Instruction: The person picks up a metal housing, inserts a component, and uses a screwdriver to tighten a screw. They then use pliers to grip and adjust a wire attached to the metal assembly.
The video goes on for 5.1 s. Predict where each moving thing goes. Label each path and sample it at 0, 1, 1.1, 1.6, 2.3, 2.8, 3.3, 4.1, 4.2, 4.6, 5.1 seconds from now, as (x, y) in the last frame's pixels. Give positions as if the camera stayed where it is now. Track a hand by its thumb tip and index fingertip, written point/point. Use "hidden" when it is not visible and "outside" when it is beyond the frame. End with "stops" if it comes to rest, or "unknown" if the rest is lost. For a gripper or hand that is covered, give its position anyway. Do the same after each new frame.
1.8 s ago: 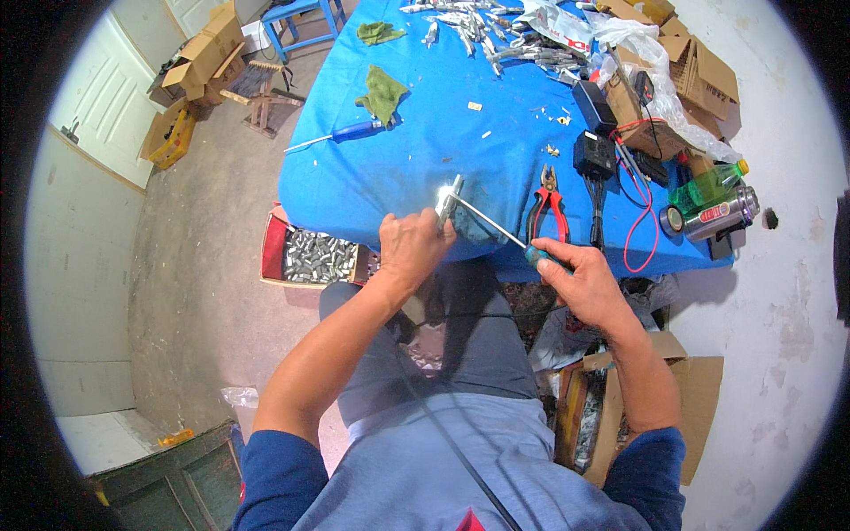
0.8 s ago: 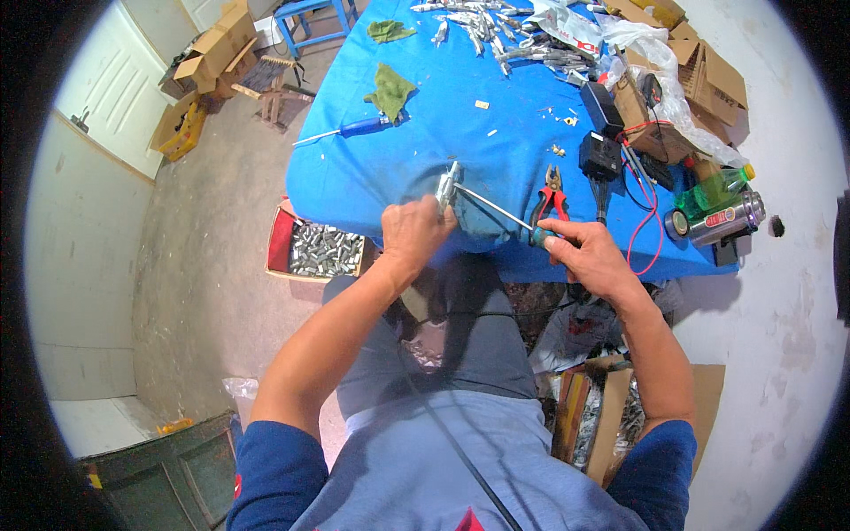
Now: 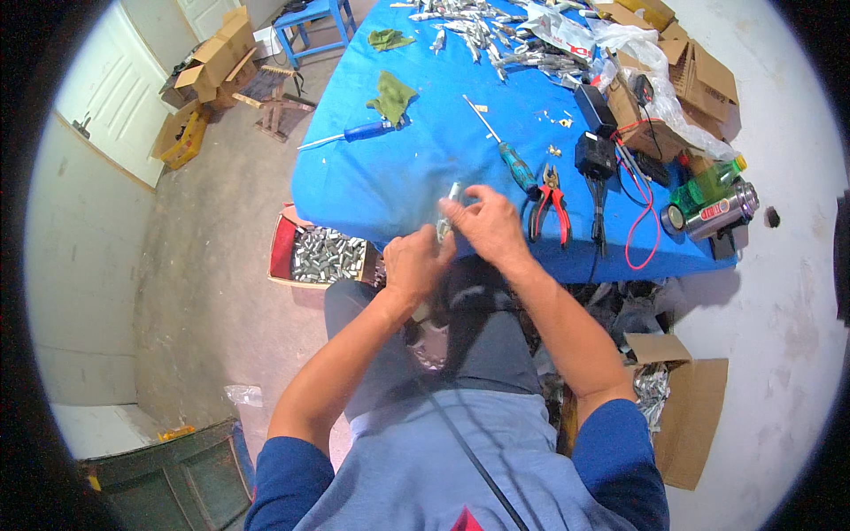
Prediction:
silver metal housing assembly: (448, 216) (483, 323) (481, 332) (497, 351) (507, 353) (508, 362) (518, 366) (494, 407) (494, 410) (481, 406) (483, 393)
left hand: (451, 235)/(428, 248) (483, 346)/(482, 372) (483, 354)/(484, 380) (473, 348)/(497, 373) (500, 372)/(487, 402) (481, 368)/(479, 407) (483, 377)/(469, 406) (476, 389)/(460, 410) (482, 393)/(466, 412) (477, 386)/(465, 407) (478, 375)/(468, 395)
right hand: (446, 204)/(469, 195) (490, 337)/(478, 305) (487, 350)/(481, 309) (502, 356)/(503, 315) (501, 367)/(504, 328) (506, 369)/(511, 324) (518, 366)/(539, 325) (498, 420)/(506, 397) (496, 426)/(504, 402) (488, 418)/(492, 403) (488, 398)/(485, 388)

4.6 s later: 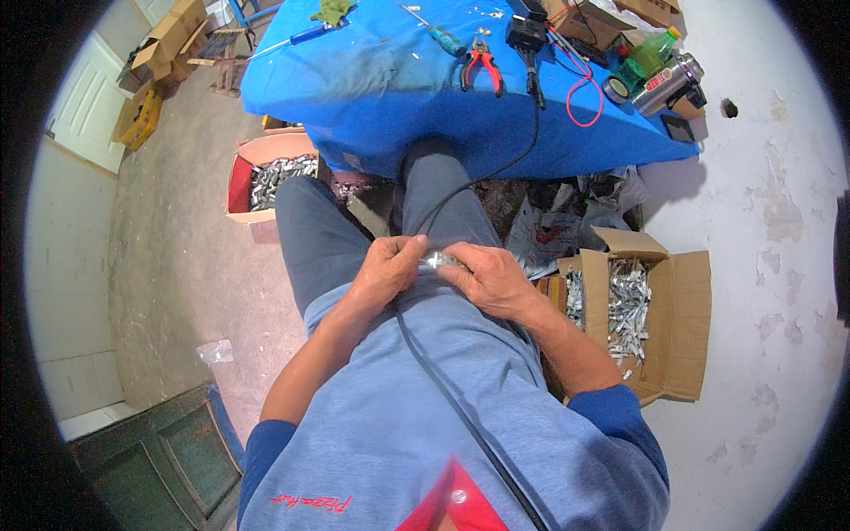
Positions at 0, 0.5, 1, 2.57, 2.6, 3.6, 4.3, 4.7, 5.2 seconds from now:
silver metal housing assembly: (434, 262) (436, 252) (437, 250) (443, 257) (441, 260) (428, 240) (426, 259) (421, 270) (445, 256)
left hand: (425, 235)/(416, 266) (426, 225)/(420, 256) (424, 224)/(418, 259) (402, 230)/(392, 260) (401, 232)/(390, 262) (410, 221)/(426, 258) (430, 236)/(442, 259) (424, 231)/(438, 260) (443, 250)/(440, 279)
right hand: (442, 273)/(447, 260) (441, 256)/(439, 253) (438, 259)/(441, 249) (474, 274)/(476, 249) (450, 284)/(449, 259) (439, 257)/(430, 226) (457, 252)/(450, 214) (434, 268)/(434, 244) (450, 263)/(454, 249)

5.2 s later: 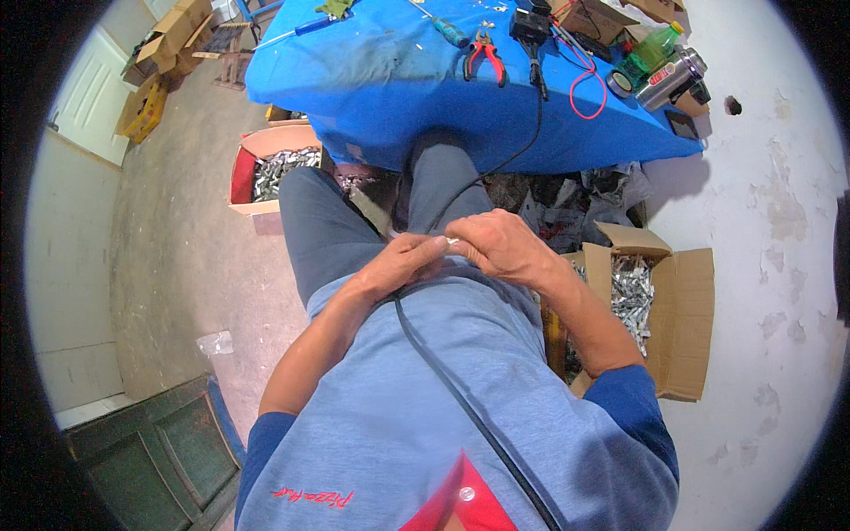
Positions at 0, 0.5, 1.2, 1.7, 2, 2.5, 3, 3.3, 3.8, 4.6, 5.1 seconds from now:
silver metal housing assembly: (446, 244) (442, 237) (440, 239) (432, 241) (429, 230) (414, 221) (411, 229) (428, 255) (417, 249) (456, 237) (440, 230)
left hand: (445, 237)/(441, 268) (431, 225)/(430, 260) (445, 240)/(433, 265) (448, 265)/(436, 273) (447, 239)/(435, 255) (424, 227)/(414, 238) (415, 235)/(406, 241) (439, 259)/(430, 250) (428, 245)/(422, 239) (468, 239)/(463, 229) (463, 226)/(442, 248)
right hand: (452, 251)/(456, 237) (451, 245)/(446, 224) (453, 245)/(452, 237) (457, 230)/(451, 226) (449, 225)/(448, 219) (430, 223)/(436, 218) (421, 231)/(420, 221) (437, 252)/(439, 259) (424, 225)/(401, 241) (455, 237)/(455, 221) (580, 234)/(565, 234)

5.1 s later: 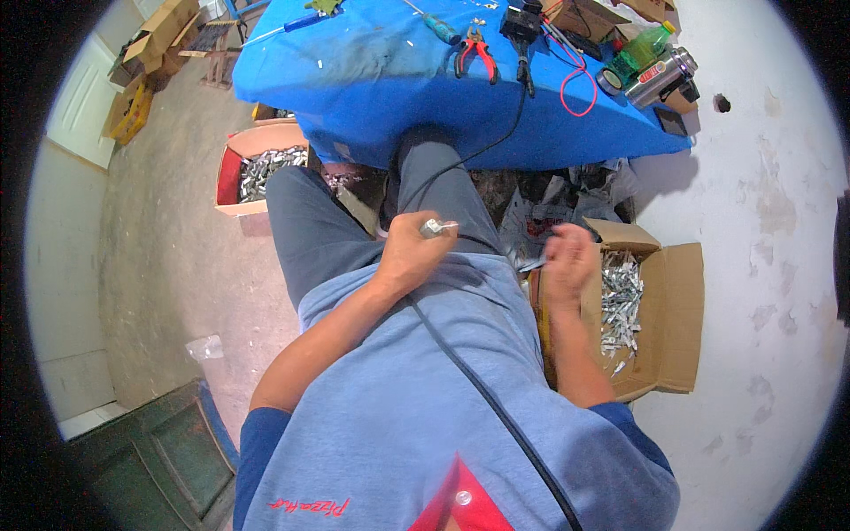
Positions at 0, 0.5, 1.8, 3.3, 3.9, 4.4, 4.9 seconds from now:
silver metal housing assembly: (433, 228) (441, 240) (443, 245) (414, 225) (403, 226) (409, 229) (410, 230)
red and black pliers: (475, 46) (475, 46) (475, 46) (474, 49) (544, 139) (530, 216) (495, 278)
left hand: (457, 224)/(435, 246) (462, 230)/(438, 244) (454, 247)/(440, 247) (432, 219)/(414, 239) (423, 218)/(411, 240) stops
right hand: (572, 231)/(557, 230) (509, 246)/(510, 237) (467, 241)/(456, 238) (455, 70)/(483, 63) (585, 172)/(529, 141) (553, 282)/(500, 225) (490, 309)/(451, 280)

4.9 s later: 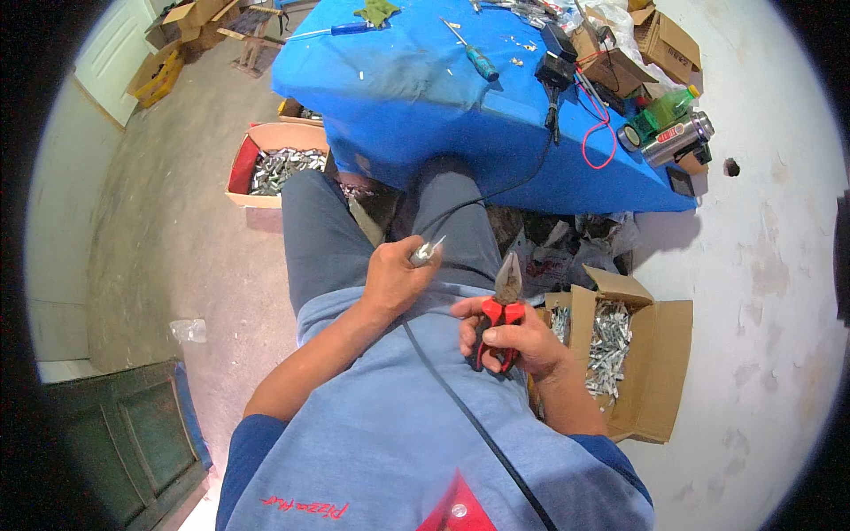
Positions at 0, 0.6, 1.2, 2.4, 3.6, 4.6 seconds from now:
red and black pliers: (503, 311) (483, 288) (470, 287) (485, 286) (476, 282) (473, 282)
left hand: (439, 248)/(417, 264) (440, 246)/(421, 263) (435, 246)/(421, 258) (438, 256)/(421, 260) (436, 255)/(424, 259) (439, 260)/(436, 264)
right hand: (493, 339)/(458, 307) (495, 328)/(471, 304) (485, 332)/(478, 321) (500, 312)/(493, 320) (491, 314)/(481, 288) (484, 316)/(479, 305)

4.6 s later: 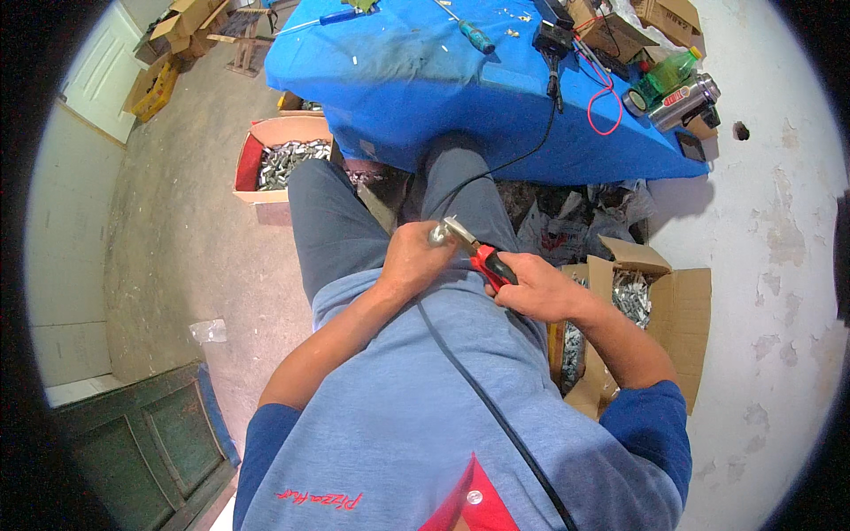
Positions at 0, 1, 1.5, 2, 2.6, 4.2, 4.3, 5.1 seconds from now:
right hand: (499, 291)/(493, 281) (502, 290)/(500, 260) (498, 286)/(498, 255) (499, 280)/(473, 279) (498, 290)/(491, 256) (493, 281)/(480, 260) (498, 283)/(482, 265) (521, 280)/(488, 271)

